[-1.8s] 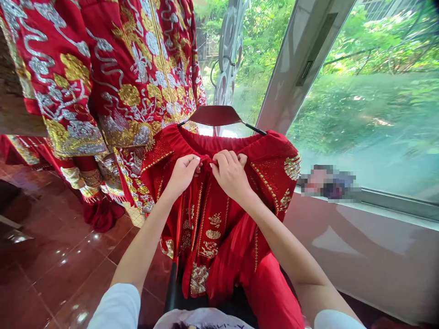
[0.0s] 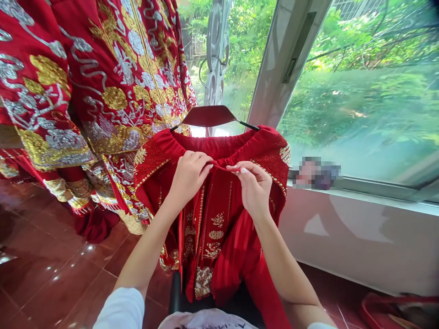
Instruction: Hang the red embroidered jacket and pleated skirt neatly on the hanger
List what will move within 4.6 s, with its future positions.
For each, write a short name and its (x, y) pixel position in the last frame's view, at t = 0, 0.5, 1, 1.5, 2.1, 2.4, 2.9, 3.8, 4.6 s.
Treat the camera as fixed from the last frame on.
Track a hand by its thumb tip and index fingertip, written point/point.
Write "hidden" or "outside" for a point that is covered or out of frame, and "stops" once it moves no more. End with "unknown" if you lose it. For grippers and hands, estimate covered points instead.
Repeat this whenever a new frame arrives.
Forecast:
left hand: (210, 165)/(213, 164) (198, 171)/(199, 175) (197, 174)/(201, 175) (196, 176)/(198, 178) (202, 177)/(205, 177) (200, 175)/(202, 175) (199, 175)/(200, 183) (203, 179)/(204, 180) (201, 174)/(202, 183)
right hand: (241, 169)/(237, 172) (210, 170)/(206, 169) (210, 170)/(200, 173) (209, 171)/(203, 172) (209, 169)/(204, 172) (209, 171)/(207, 170) (213, 166)/(211, 167) (208, 173)/(205, 173) (209, 167)/(204, 171)

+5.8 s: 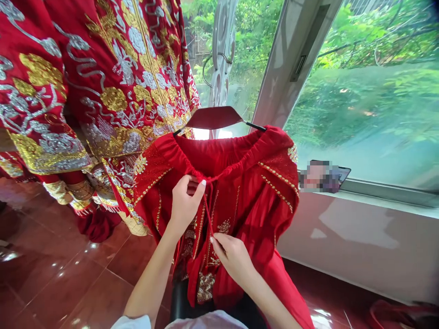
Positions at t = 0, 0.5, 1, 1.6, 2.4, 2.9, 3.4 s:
red pleated embroidered skirt: (219, 215) (218, 223) (222, 221) (223, 227) (217, 223) (216, 237) (213, 247)
left hand: (204, 183)/(201, 186) (191, 179)/(191, 187) (205, 191)/(199, 192) (200, 200)/(207, 201) (179, 196)/(187, 176) (149, 157)/(142, 136) (125, 175)/(130, 171)
right hand: (215, 237)/(212, 248) (233, 228)/(231, 230) unknown

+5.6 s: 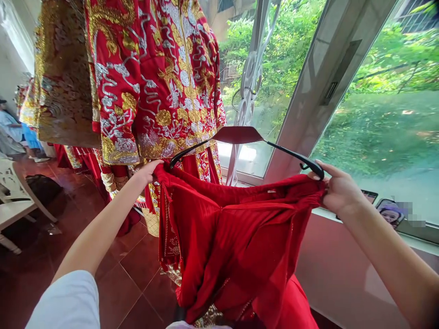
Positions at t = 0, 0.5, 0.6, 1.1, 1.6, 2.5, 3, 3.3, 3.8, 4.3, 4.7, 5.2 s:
red pleated embroidered skirt: (233, 245) (234, 241) (233, 240) (238, 242) (240, 240) (230, 230) (224, 234) (221, 234) (225, 232) (230, 228) (232, 218) (232, 226)
right hand: (311, 164)/(318, 172) (313, 164)/(323, 171) (313, 163)/(323, 170) (304, 162)/(311, 175) (314, 154)/(313, 171) (259, 172)/(277, 171) (231, 139)/(238, 142) (231, 139)/(237, 141) (261, 132)/(256, 125) (276, 144)/(276, 156) (271, 151)/(267, 141) (281, 147)/(281, 160)

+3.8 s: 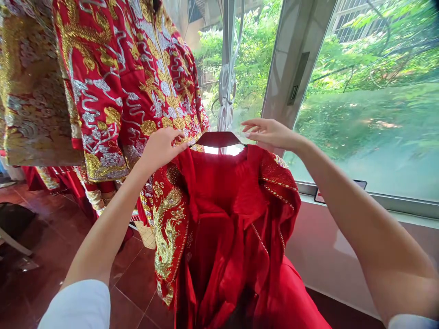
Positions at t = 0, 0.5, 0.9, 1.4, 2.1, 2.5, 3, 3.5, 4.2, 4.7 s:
red pleated embroidered skirt: (223, 233) (227, 228) (227, 218) (228, 225) (232, 230) (227, 228) (227, 232) (233, 219) (231, 228) (248, 228)
left hand: (191, 145)/(185, 144) (186, 140)/(180, 154) (190, 142)/(182, 155) unknown
right hand: (242, 136)/(237, 130) (256, 146)/(258, 156) (253, 152)/(248, 143) (260, 147)/(262, 158) (252, 211)/(258, 211) (245, 219)/(252, 237) (261, 165)/(268, 147) (306, 105)/(295, 115) (288, 146)/(282, 151) (306, 138)/(331, 154)

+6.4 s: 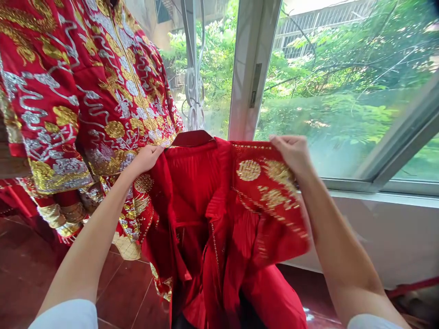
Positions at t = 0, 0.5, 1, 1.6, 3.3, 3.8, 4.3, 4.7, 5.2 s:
red pleated embroidered skirt: (216, 228) (204, 225) (203, 224) (212, 221) (212, 219) (213, 212) (210, 214) (209, 215) (208, 219)
left hand: (164, 147)/(153, 157) (148, 157)/(151, 163) (140, 166)/(140, 172) (201, 231)/(201, 234) unknown
right hand: (263, 138)/(277, 151) (233, 143)/(228, 144) (236, 148)/(238, 157) (205, 245)/(202, 244) (196, 235)/(193, 245) (195, 217)/(192, 228) (200, 219)/(198, 227) (196, 211)/(197, 216) (201, 226)/(202, 234)

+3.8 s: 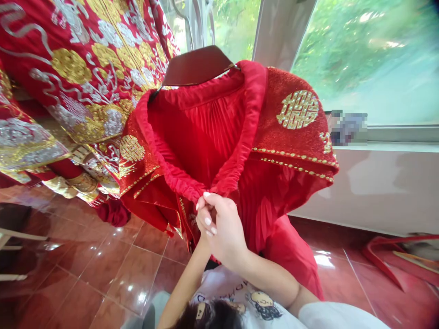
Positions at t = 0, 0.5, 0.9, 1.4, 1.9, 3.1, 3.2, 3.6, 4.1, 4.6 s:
red pleated embroidered skirt: (226, 178) (222, 179) (221, 181) (218, 184) (219, 186) (220, 186) (219, 185) (221, 187) (218, 189) (219, 199)
right hand: (205, 194)/(201, 207) (212, 190)/(210, 199) (206, 180)/(207, 185) (213, 194)/(214, 202) (202, 194)/(200, 199) (202, 203)/(197, 205) (202, 203)/(197, 206) (205, 206)/(201, 212) (213, 198)/(215, 205) (287, 127)/(283, 136)

